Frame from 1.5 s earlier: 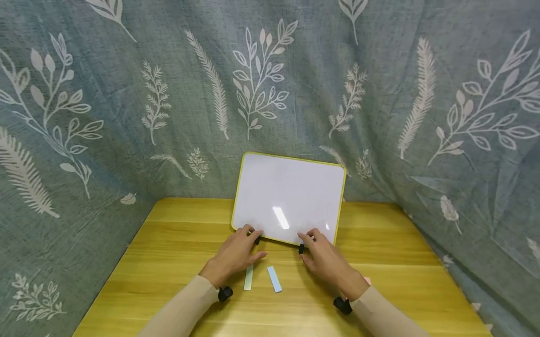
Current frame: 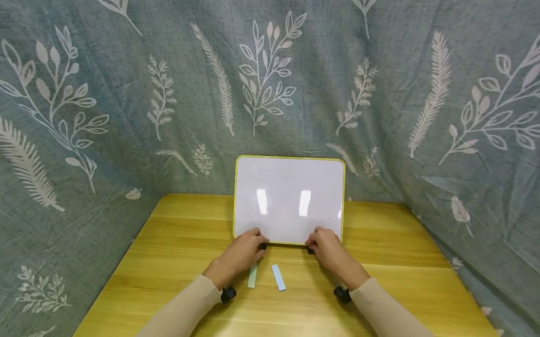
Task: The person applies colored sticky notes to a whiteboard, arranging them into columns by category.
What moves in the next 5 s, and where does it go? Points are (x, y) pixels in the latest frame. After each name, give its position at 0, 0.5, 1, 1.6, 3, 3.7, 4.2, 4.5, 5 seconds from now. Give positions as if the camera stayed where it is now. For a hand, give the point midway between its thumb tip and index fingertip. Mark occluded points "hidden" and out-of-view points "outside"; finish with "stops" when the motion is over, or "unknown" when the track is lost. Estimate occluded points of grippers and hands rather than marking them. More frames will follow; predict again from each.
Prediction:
left hand: (273, 244) (274, 245) (275, 246) (267, 256) (261, 270) stops
right hand: (314, 243) (314, 243) (315, 243) (308, 244) (260, 274) (261, 276) (263, 278) (263, 277) (265, 272)

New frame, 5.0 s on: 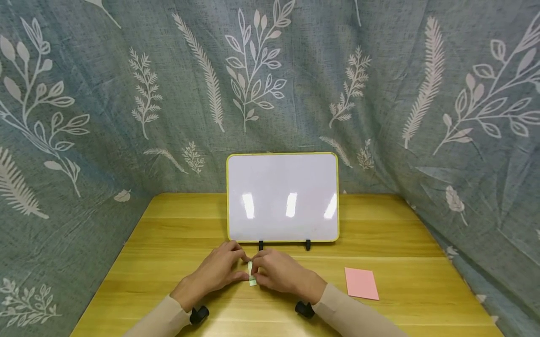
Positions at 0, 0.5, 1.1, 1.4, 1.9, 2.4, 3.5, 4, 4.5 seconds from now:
light green sticky note strip: (251, 269) (251, 267) (252, 261) (252, 259) (254, 249) (261, 227) (249, 182) (244, 171) (240, 169)
left hand: (256, 265) (257, 266) (257, 267) (258, 266) (258, 265) (259, 264) (235, 177) (240, 160) (240, 159)
right hand: (261, 270) (262, 261) (260, 253) (259, 252) (263, 237) (270, 221) (258, 187) (252, 177) (248, 174)

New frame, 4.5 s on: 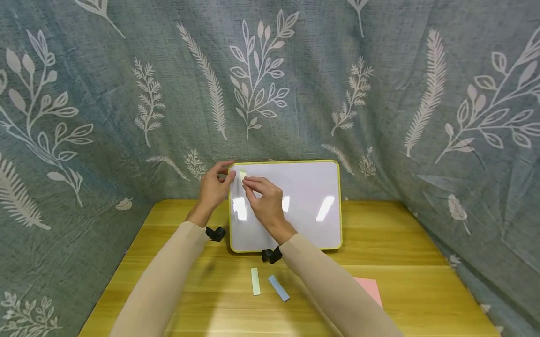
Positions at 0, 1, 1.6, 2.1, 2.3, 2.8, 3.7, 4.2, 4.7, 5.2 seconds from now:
left hand: (242, 166) (244, 166) (244, 167) (245, 167) (246, 167) (246, 165) (243, 166) (240, 174) (244, 197) (255, 236)
right hand: (251, 182) (246, 181) (246, 183) (246, 185) (246, 184) (245, 185) (248, 193) (254, 203) (259, 222) (263, 247)

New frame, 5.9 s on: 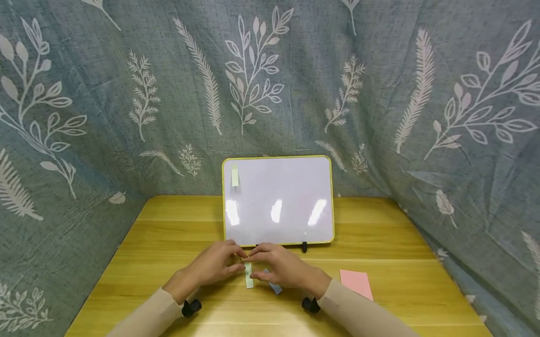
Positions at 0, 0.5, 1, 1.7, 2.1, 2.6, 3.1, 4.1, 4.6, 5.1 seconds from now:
right hand: (255, 265) (255, 271) (254, 276) (255, 276) (255, 277) (255, 277) (255, 272) (255, 268) (255, 271) (255, 263)

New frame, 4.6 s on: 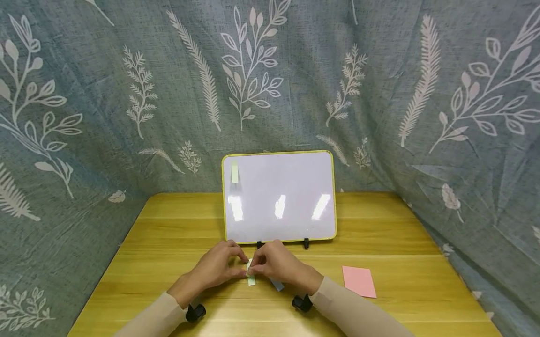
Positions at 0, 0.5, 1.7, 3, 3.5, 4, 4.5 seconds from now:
light green sticky note strip: (250, 266) (250, 265) (252, 257) (257, 229) (251, 210) (247, 203) (241, 200)
left hand: (254, 265) (256, 265) (256, 264) (257, 264) (258, 263) (248, 239) (233, 201)
right hand: (256, 269) (256, 261) (259, 244) (267, 219) (265, 211) (258, 207) (250, 204)

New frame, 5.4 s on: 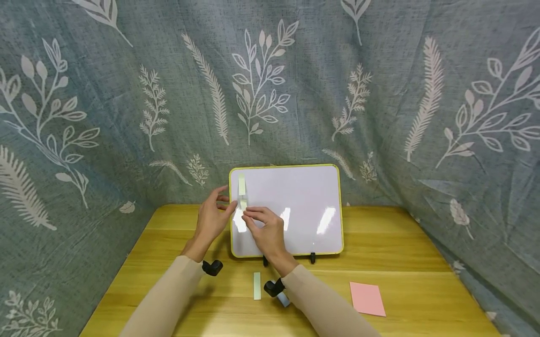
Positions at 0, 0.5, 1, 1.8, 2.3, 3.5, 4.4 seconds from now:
right hand: (250, 212) (249, 211) (248, 212) (247, 214) (247, 215) (249, 222) (257, 233)

